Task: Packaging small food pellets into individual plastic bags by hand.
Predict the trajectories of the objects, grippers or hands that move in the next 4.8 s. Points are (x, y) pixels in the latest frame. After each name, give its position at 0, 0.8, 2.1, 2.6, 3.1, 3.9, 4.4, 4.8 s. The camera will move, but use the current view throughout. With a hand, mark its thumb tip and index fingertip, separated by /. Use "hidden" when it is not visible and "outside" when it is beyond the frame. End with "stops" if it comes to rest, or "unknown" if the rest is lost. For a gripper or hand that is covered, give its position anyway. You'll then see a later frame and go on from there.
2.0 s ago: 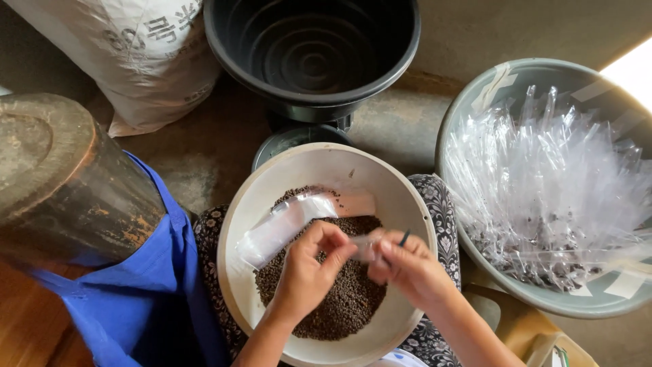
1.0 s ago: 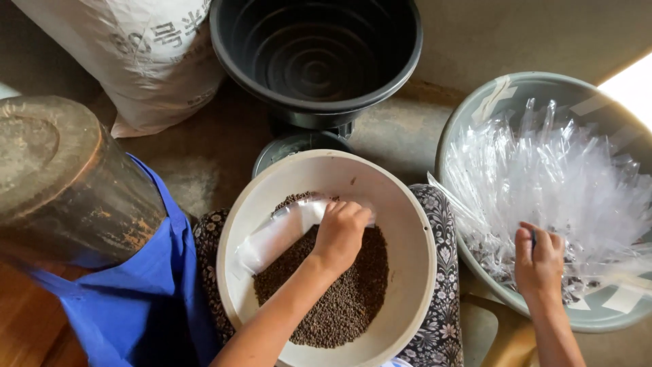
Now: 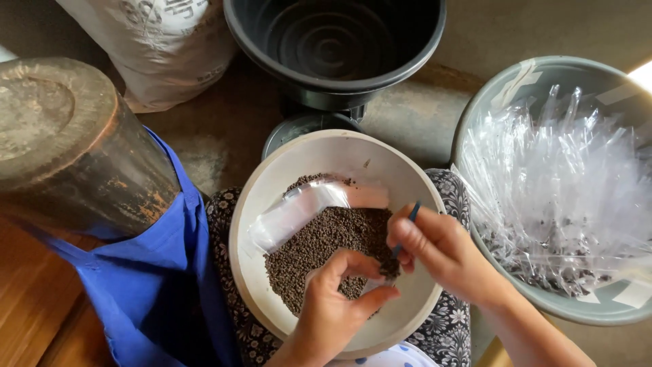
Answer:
small blue scoop: (404, 232) (468, 199) (415, 214) (413, 231) (394, 262) (468, 231) (374, 232) (381, 247)
narrow clear plastic bag: (377, 285) (394, 219) (388, 232) (381, 234) (349, 217) hidden hidden hidden
narrow clear plastic bag: hidden hidden hidden hidden hidden hidden (330, 236) (346, 274)
left hand: (394, 296)/(376, 277) (365, 244)/(365, 251) (380, 241)/(389, 223) (374, 257)/(371, 240) (310, 173)/(318, 179) (374, 209)/(378, 201) (363, 235)/(370, 224) (370, 296)/(304, 263)
right hand: (399, 226)/(393, 246) (446, 200)/(442, 202) (400, 217)/(385, 198) (388, 235)/(383, 228) (375, 254)/(372, 267) (486, 210)/(461, 215) (357, 241)/(348, 229) (378, 258)/(378, 266)

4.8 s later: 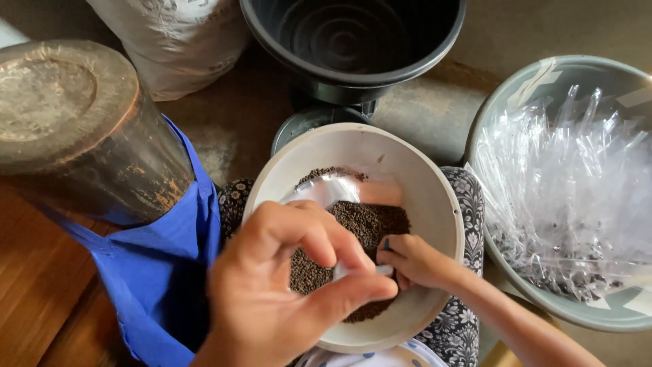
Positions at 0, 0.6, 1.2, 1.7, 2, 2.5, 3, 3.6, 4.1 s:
small blue scoop: (387, 247) (451, 221) (469, 232) (404, 220) (417, 228) (398, 262) (550, 235) (346, 256) (423, 225)
narrow clear plastic bag: (362, 271) (396, 245) (399, 224) (386, 207) (396, 237) (357, 215) hidden hidden hidden
narrow clear plastic bag: hidden hidden hidden hidden hidden hidden hidden (375, 241) (382, 280)
left hand: (385, 294)/(321, 259) (409, 250)/(391, 219) (366, 220)/(372, 222) (386, 243)/(391, 248) (389, 260)/(386, 251) (333, 171)/(334, 174) (383, 210)/(388, 202) (420, 265)/(408, 251) (398, 292)/(384, 277)
right hand: (384, 257)/(384, 266) (435, 231)/(417, 224) (435, 238)/(437, 236) (389, 221)/(397, 224) (403, 232)/(397, 228) (380, 254)/(377, 257) (534, 226)/(539, 224) (376, 234)/(367, 229) (425, 212)/(413, 232)

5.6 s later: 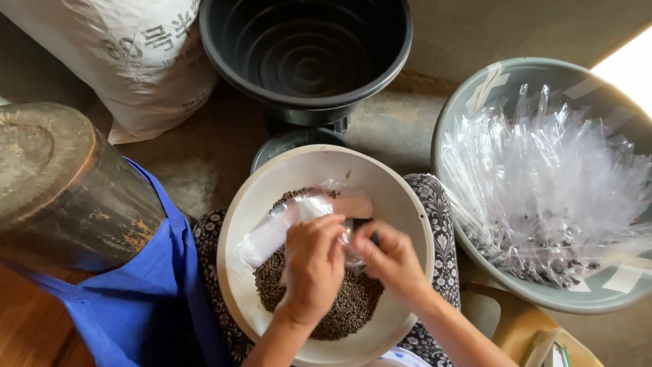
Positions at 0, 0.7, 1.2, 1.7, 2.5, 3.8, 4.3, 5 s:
small blue scoop: (375, 239) (373, 281) (523, 230) (499, 228) (423, 220) (356, 271) (383, 248) (509, 229)
narrow clear plastic bag: (348, 245) (313, 222) hidden hidden hidden hidden hidden hidden
narrow clear plastic bag: hidden hidden hidden (332, 250) (367, 260) (331, 258) (357, 245) hidden
left hand: (346, 231)/(344, 222) (275, 181)/(268, 179) (355, 217)/(360, 215) (370, 260)/(365, 248) (373, 268)/(358, 238) (331, 256)/(326, 244) (363, 271)/(356, 248) (363, 196)/(359, 209)
right hand: (356, 245)/(354, 244) (350, 273)/(353, 279) (508, 230)/(531, 214) (338, 251)/(320, 229) (420, 223)/(400, 219) (336, 280)/(333, 280) (363, 247)/(361, 241) (494, 219)/(495, 219)

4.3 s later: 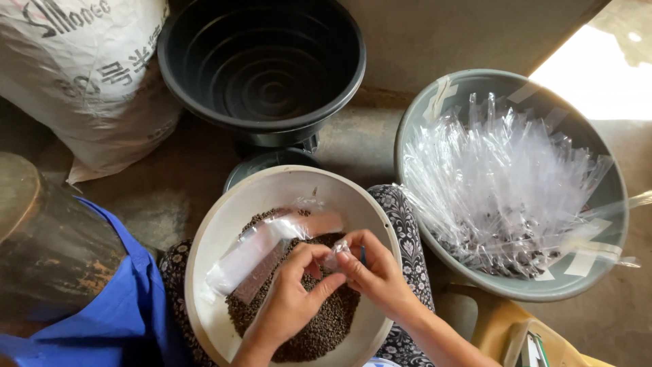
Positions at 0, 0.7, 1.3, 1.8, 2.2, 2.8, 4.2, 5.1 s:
small blue scoop: (363, 255) (484, 225) (425, 240) (355, 257) hidden hidden (392, 269) (472, 211)
narrow clear plastic bag: hidden hidden (308, 264) (320, 305) (310, 263) (313, 248) (315, 224) hidden
left hand: (344, 280)/(336, 258) (341, 204)/(337, 217) (346, 266)/(341, 257) (332, 319)/(316, 312) (328, 266)/(301, 236) (283, 236)/(289, 229) (262, 186)/(261, 180) (343, 226)/(324, 230)
right hand: (343, 256)/(340, 250) (469, 217)/(471, 216) (336, 250)/(325, 232) (354, 234)/(350, 257) (320, 291)/(319, 285) (347, 265)/(342, 264) (373, 271)/(369, 269) (461, 206)/(463, 203)

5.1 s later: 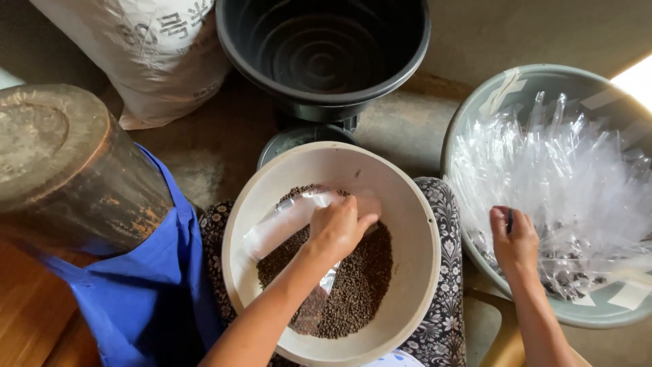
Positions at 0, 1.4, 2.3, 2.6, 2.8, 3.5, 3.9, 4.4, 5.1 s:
small blue scoop: (507, 220) (387, 219) (431, 214) (452, 211) (428, 252) (403, 251) (390, 251) (515, 223) (322, 267)
narrow clear plastic bag: hidden (379, 281) (339, 231) (398, 233) (361, 226) (354, 244) (361, 257) hidden hidden
left hand: (371, 218)/(350, 220) (399, 306)/(365, 287) (377, 239)/(346, 216) (374, 257)/(379, 273) (334, 216)/(340, 215) (360, 250)/(358, 235) (363, 237)/(365, 243) (370, 192)/(371, 210) (384, 281)/(370, 272)
right hand: (496, 214)/(497, 211) (379, 231)/(372, 231) (344, 293)/(333, 281) (427, 214)/(422, 213) (403, 252)/(396, 254) (363, 248)/(360, 243) (366, 246)/(359, 243) (498, 216)/(496, 211) (350, 242)/(343, 237)

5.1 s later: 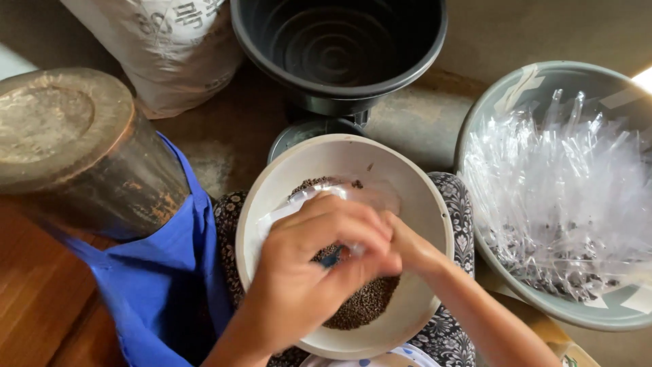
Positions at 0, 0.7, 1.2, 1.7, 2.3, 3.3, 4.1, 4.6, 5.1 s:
small blue scoop: (330, 259) (432, 215) (401, 239) (398, 238) (396, 236) (542, 225) (369, 238) (411, 225) (468, 207)
narrow clear plastic bag: (357, 249) (380, 263) (371, 242) (343, 231) (368, 239) hidden hidden hidden hidden
narrow clear plastic bag: hidden hidden hidden hidden hidden hidden (342, 269) (358, 227) (395, 225)
left hand: (400, 267)/(387, 257) (393, 271)/(375, 242) (409, 279)/(397, 213) (358, 258)/(351, 236) (362, 255)/(356, 250) (384, 216)/(390, 215) (354, 280)/(338, 272) (381, 230)/(355, 199) (358, 244)/(359, 254)
right hand: (358, 235)/(352, 230) (432, 212)/(414, 218) (370, 246)/(368, 234) (344, 289)/(343, 293) (383, 235)/(371, 232) (530, 220)/(525, 213) (370, 220)/(366, 241) (350, 274)/(347, 272) (445, 205)/(437, 208)

